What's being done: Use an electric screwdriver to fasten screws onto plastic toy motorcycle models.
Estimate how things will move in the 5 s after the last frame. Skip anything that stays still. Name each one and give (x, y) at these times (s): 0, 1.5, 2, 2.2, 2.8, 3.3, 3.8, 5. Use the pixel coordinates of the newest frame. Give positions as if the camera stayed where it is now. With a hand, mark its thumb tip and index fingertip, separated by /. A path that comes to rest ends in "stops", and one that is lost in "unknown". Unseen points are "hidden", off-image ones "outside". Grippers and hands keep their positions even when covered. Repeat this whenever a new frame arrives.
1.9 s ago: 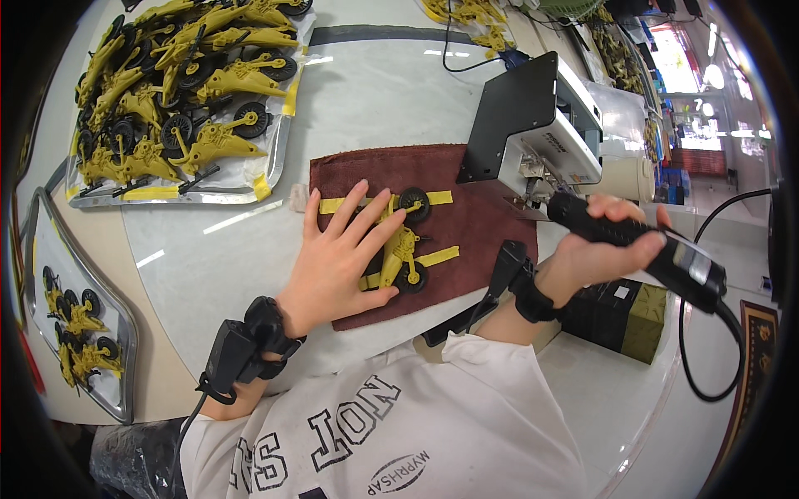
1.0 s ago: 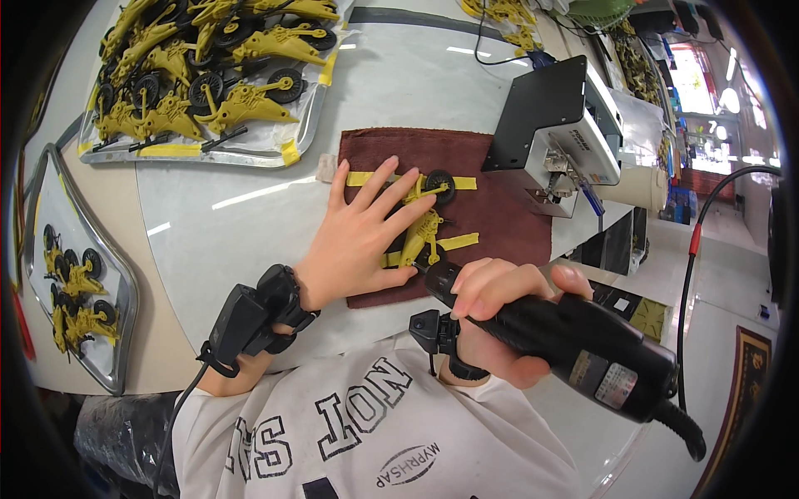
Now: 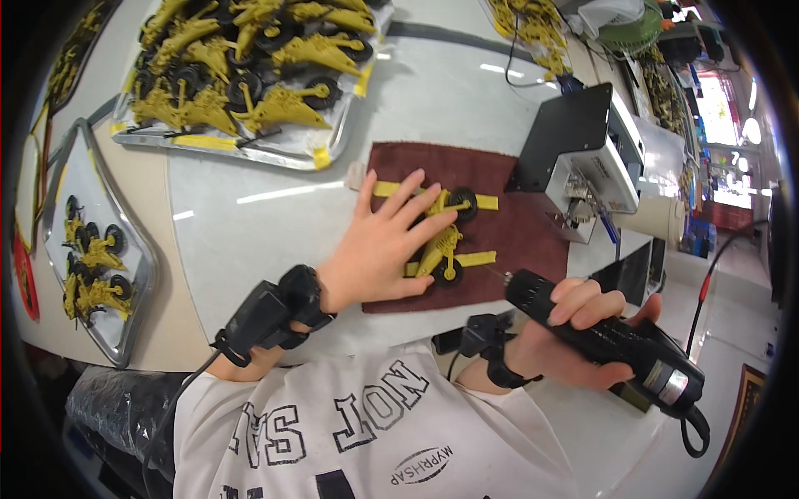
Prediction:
black electric screwdriver: (605, 341) (609, 330) (611, 314) (615, 320) (609, 310) (668, 282) (636, 299) (660, 316)
yellow toy motorcycle: hidden (183, 11) (437, 236) (438, 239) (443, 238) stops
left hand: (427, 278)/(455, 218) (177, 26)/outside (411, 233)/(455, 209) (413, 265)/(457, 242) (425, 281)/(463, 216) (422, 281)/(446, 208) (429, 281)/(453, 203) (426, 277)/(453, 208)
right hand: (626, 392)/(658, 294) (632, 351)/(636, 290) (636, 343)/(632, 273) (639, 345)/(636, 277) (636, 331)/(626, 270) (700, 308)/(697, 251) (661, 326)/(663, 244) (684, 367)/(700, 285)

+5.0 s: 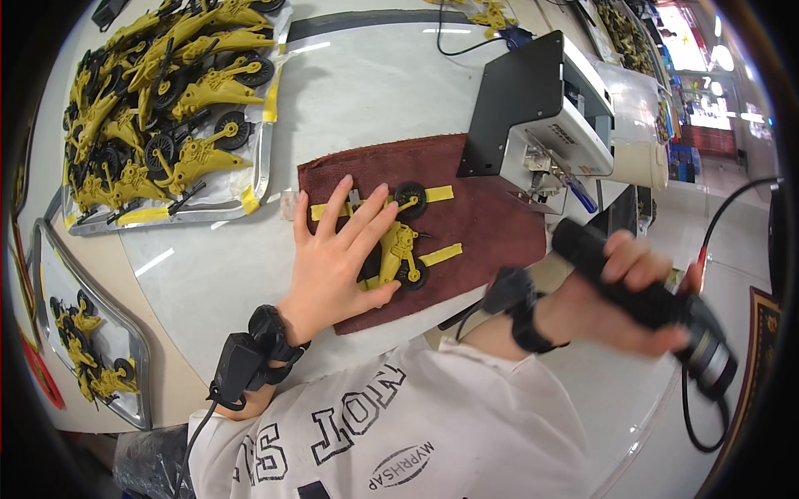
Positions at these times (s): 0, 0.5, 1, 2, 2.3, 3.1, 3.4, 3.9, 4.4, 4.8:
black electric screwdriver: (645, 299) (605, 276) (556, 209) (638, 244) (567, 339) (542, 275) (536, 274) (563, 275) (578, 296) (665, 286)
yellow toy motorcycle: (396, 242) (400, 242) (397, 241) (394, 241) (397, 241) (395, 240) (397, 241) (410, 240) (413, 254) (388, 236)
left hand: (387, 283)/(396, 209) (393, 280)/(399, 207) (390, 283)/(398, 211) (390, 283)/(397, 213) (391, 286)/(402, 212) (388, 286)/(399, 211) (390, 287)/(402, 212) (402, 284)/(410, 215) (409, 298)/(417, 235) (387, 277)/(392, 213)
right hand: (676, 358)/(692, 258) (640, 303)/(630, 206) (560, 224)/(543, 135) (663, 259)/(651, 197) (576, 395)/(621, 262) (558, 314)/(561, 202) (511, 295)/(543, 213) (580, 318)/(593, 196) (611, 335)/(631, 220) (708, 312)/(713, 255)

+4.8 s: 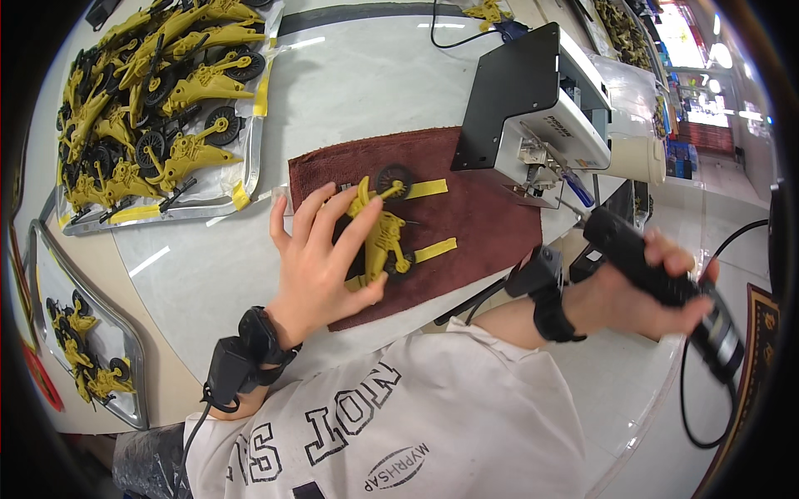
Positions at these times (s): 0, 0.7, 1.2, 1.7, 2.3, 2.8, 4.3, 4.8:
black electric screwdriver: (664, 284) (642, 287) (614, 276) (539, 343) (527, 338) (646, 291) (514, 366) (571, 263)
yellow toy motorcycle: (378, 232) (382, 232) (385, 234) (385, 234) (385, 233) (385, 234) (386, 236) (314, 276)
right hand: (708, 312)/(713, 253) (677, 306)/(685, 243) (639, 284)/(637, 224) (525, 371)/(553, 277) (451, 344)/(507, 285) (692, 319)/(699, 247) (497, 411)/(513, 313) (611, 286)/(601, 200)

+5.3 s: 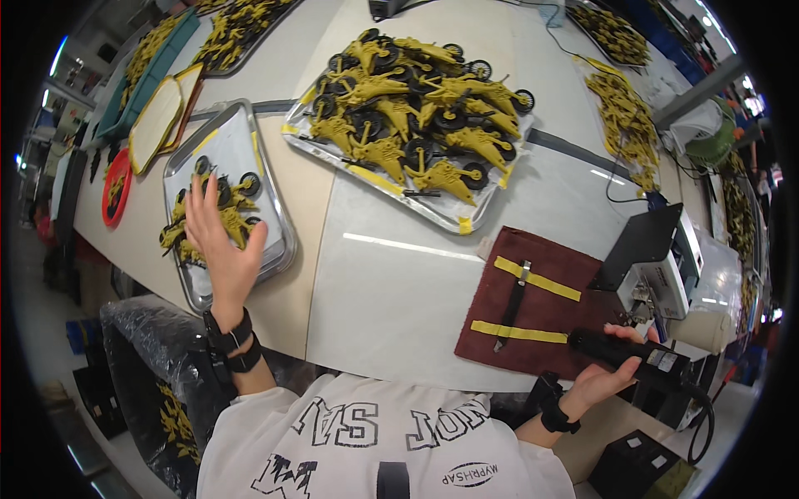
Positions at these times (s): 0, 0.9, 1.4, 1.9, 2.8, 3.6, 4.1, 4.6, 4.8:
black electric screwdriver: (630, 358) (634, 366) (631, 374) (682, 379) (681, 376) (644, 364) (633, 302) (661, 375) (702, 360)
left hand: (262, 223)/(220, 174) (510, 295)/(540, 301) (514, 340)/(550, 292) (506, 339)/(544, 283) stops
right hand: (641, 359)/(650, 328) (645, 371)/(651, 341) (639, 380)/(649, 348) (693, 432)/(716, 350) (696, 425)/(713, 343) (649, 434)/(672, 318) (645, 344)/(627, 253) (663, 447)/(706, 333) (724, 392)/(733, 328)

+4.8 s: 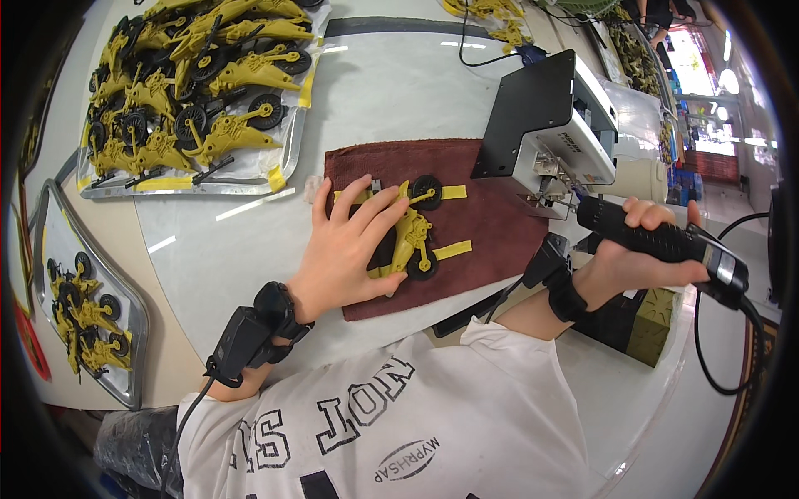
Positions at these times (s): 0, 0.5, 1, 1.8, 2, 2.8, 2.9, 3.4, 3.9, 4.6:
black electric screwdriver: (662, 243) (613, 270) (584, 208) (564, 188) (565, 191) (656, 227) (655, 221) (582, 309) (565, 245) (631, 306)
left hand: (396, 272)/(406, 204) (397, 275)/(410, 205) (398, 275)/(409, 205) (401, 274)/(408, 205) (401, 275)/(410, 206) (401, 272)/(425, 206) stops
right hand: (706, 292)/(692, 198) (655, 342)/(641, 216) (642, 259)/(588, 137) (597, 222)/(544, 134) (582, 225)/(531, 137) (697, 250)/(668, 190) (696, 240)/(664, 182) (594, 386)/(601, 248) (592, 312)/(549, 182) (666, 388)/(687, 258)

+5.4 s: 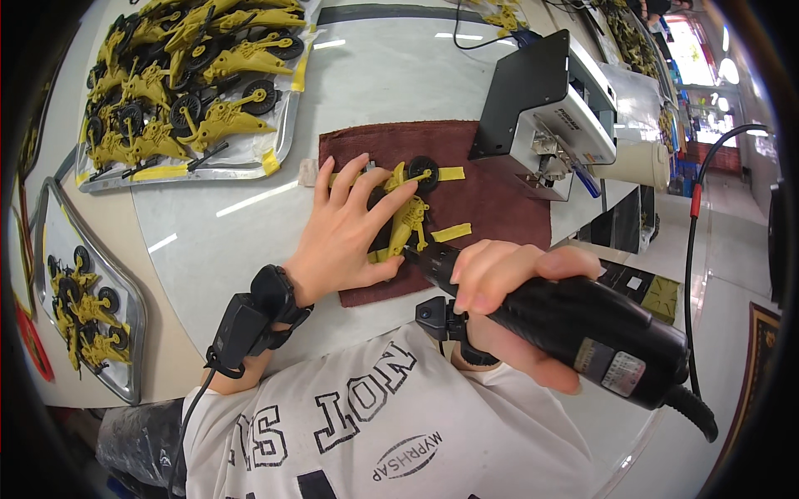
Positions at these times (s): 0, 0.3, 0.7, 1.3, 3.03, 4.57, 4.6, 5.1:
black electric screwdriver: (556, 318) (530, 308) (527, 293) (655, 195) (596, 215) (588, 212) (589, 214) (588, 219)
yellow toy motorcycle: (407, 216) (408, 216) (408, 214) (406, 216) (382, 231) hidden hidden hidden
left hand: (390, 256)/(413, 187) (392, 257)/(415, 189) (399, 254)/(417, 187) (394, 258)/(414, 190) (363, 274)/(360, 198) (335, 171)/(371, 133) (331, 163)/(357, 118) (391, 268)/(422, 196)
right hand: (560, 411)/(557, 259) (527, 387)/(502, 234) (505, 378)/(482, 238) (702, 215)/(665, 152) (609, 206)/(612, 171) (565, 195)/(588, 171) (567, 197)/(590, 172) (569, 200)/(592, 177)

